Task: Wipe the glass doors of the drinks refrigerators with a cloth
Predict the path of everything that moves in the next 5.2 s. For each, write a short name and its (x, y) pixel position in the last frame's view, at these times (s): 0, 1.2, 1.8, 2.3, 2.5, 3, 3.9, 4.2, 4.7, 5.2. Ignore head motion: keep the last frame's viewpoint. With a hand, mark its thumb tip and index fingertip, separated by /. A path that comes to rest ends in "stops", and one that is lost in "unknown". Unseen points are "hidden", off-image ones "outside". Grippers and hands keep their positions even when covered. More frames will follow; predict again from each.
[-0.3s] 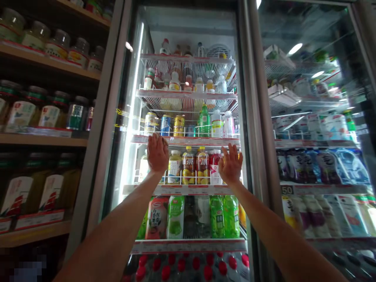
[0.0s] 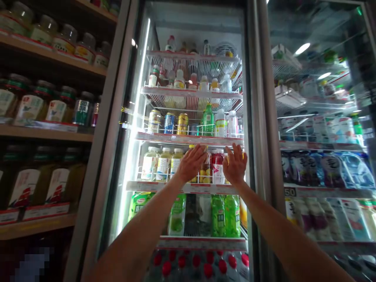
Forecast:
small pale cleaning cloth: (199, 153) (130, 145) (144, 139) (165, 140) (201, 149) (193, 147) (161, 140) (199, 149) (195, 150) (197, 152)
left hand: (200, 161)/(207, 154) (145, 145)/(142, 137) (157, 142)/(154, 134) (178, 145)/(178, 135) (206, 159)/(210, 152) (198, 157)/(202, 149) (169, 143)/(166, 134) (199, 157)/(203, 150) stops

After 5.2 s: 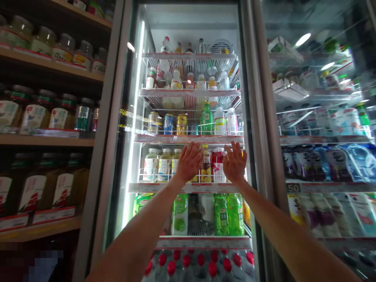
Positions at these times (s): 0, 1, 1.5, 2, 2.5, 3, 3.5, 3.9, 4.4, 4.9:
small pale cleaning cloth: (196, 151) (196, 150) (196, 150) (200, 154) (202, 159) (201, 164) (201, 170) (210, 170) (202, 175) (198, 184)
left hand: (198, 157)/(199, 149) (177, 170)/(173, 154) (173, 171)/(168, 156) (173, 172)/(169, 156) unknown
right hand: (225, 156)/(224, 146) (181, 162)/(181, 152) (194, 160)/(190, 148) (197, 166)/(195, 152) (203, 175)/(198, 162) (202, 177)/(196, 165) (205, 182)/(198, 170) (212, 183)/(208, 169) (204, 188)/(198, 175) (202, 198)/(194, 187)

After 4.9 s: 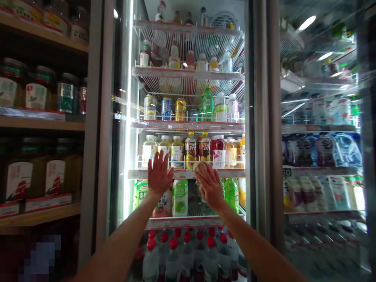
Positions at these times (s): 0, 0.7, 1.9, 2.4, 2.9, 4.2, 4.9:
small pale cleaning cloth: (200, 169) (231, 159) (163, 171) (138, 163) (124, 179) (247, 154) (229, 161)
left hand: (172, 167)/(169, 153) (172, 174)/(168, 159) (137, 188)/(134, 174) (112, 200)/(109, 184) (103, 205)/(101, 189) (181, 167)/(179, 153) (181, 167)/(179, 153)
right hand: (203, 182)/(196, 172) (225, 171)/(224, 158) (166, 183)/(154, 174) (145, 175)/(130, 167) (133, 188)/(116, 182) (240, 168)/(241, 155) (227, 172)/(224, 160)

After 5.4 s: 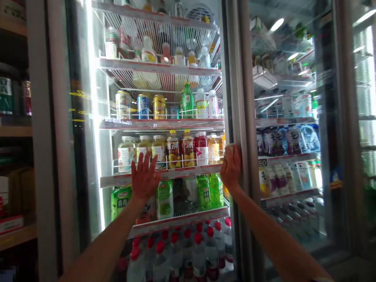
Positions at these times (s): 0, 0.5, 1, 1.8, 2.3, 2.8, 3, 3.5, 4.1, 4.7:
small pale cleaning cloth: (231, 151) (228, 146) (205, 164) (193, 182) (192, 188) (183, 185) (173, 180) (153, 219) (162, 176) (208, 196)
right hand: (225, 162)/(228, 149) (221, 157)/(223, 144) (209, 174)/(204, 162) (201, 189)/(192, 179) (199, 194)/(188, 187) (192, 194)/(180, 189) (180, 193)/(168, 185) (164, 219)/(149, 219) (168, 195)/(157, 185) (211, 200)/(202, 190)

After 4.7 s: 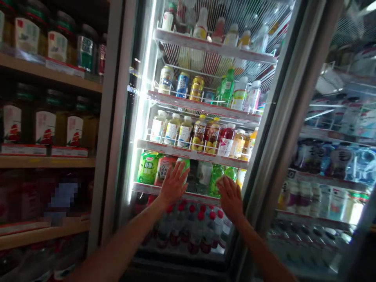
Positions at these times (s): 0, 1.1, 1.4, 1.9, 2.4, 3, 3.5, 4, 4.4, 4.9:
small pale cleaning cloth: (222, 183) (193, 144) (175, 141) (150, 143) (123, 161) (180, 98) (252, 114) (252, 99) (212, 108) (231, 103)
left hand: (187, 182)/(190, 168) (154, 172)/(155, 159) (144, 171)/(144, 158) (123, 173)/(125, 159) (107, 161)/(109, 147) (134, 129)/(133, 116) (167, 122)/(167, 109) (171, 118)/(167, 105) stops
right hand: (223, 187)/(218, 176) (193, 162)/(187, 149) (176, 160)/(169, 148) (151, 159)/(143, 148) (128, 166)/(117, 162) (178, 118)/(172, 104) (246, 118)/(249, 107) (242, 109)/(243, 96) (213, 119)/(207, 107) (223, 113)/(222, 100)

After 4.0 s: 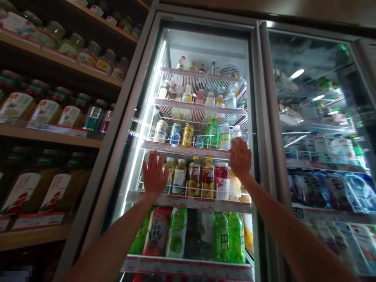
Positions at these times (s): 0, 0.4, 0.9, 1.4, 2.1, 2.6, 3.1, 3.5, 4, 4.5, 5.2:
small pale cleaning cloth: (237, 143) (204, 153) (220, 148) (229, 148) (213, 169) (234, 159) (220, 162) (164, 144) (150, 142) (169, 143) (194, 144)
left hand: (167, 166)/(163, 154) (167, 166)/(162, 154) (167, 166)/(163, 154) (167, 167)/(163, 154) (167, 167)/(162, 154) (166, 167)/(162, 155) (224, 169)/(222, 155) (175, 150)/(172, 140) (162, 146)/(158, 138) unknown
right hand: (231, 152)/(229, 141) (207, 163)/(200, 153) (215, 157)/(212, 145) (221, 160)/(220, 149) (215, 178)/(209, 167) (226, 170)/(226, 157) (235, 167)/(237, 152) (229, 173)/(231, 161) stops

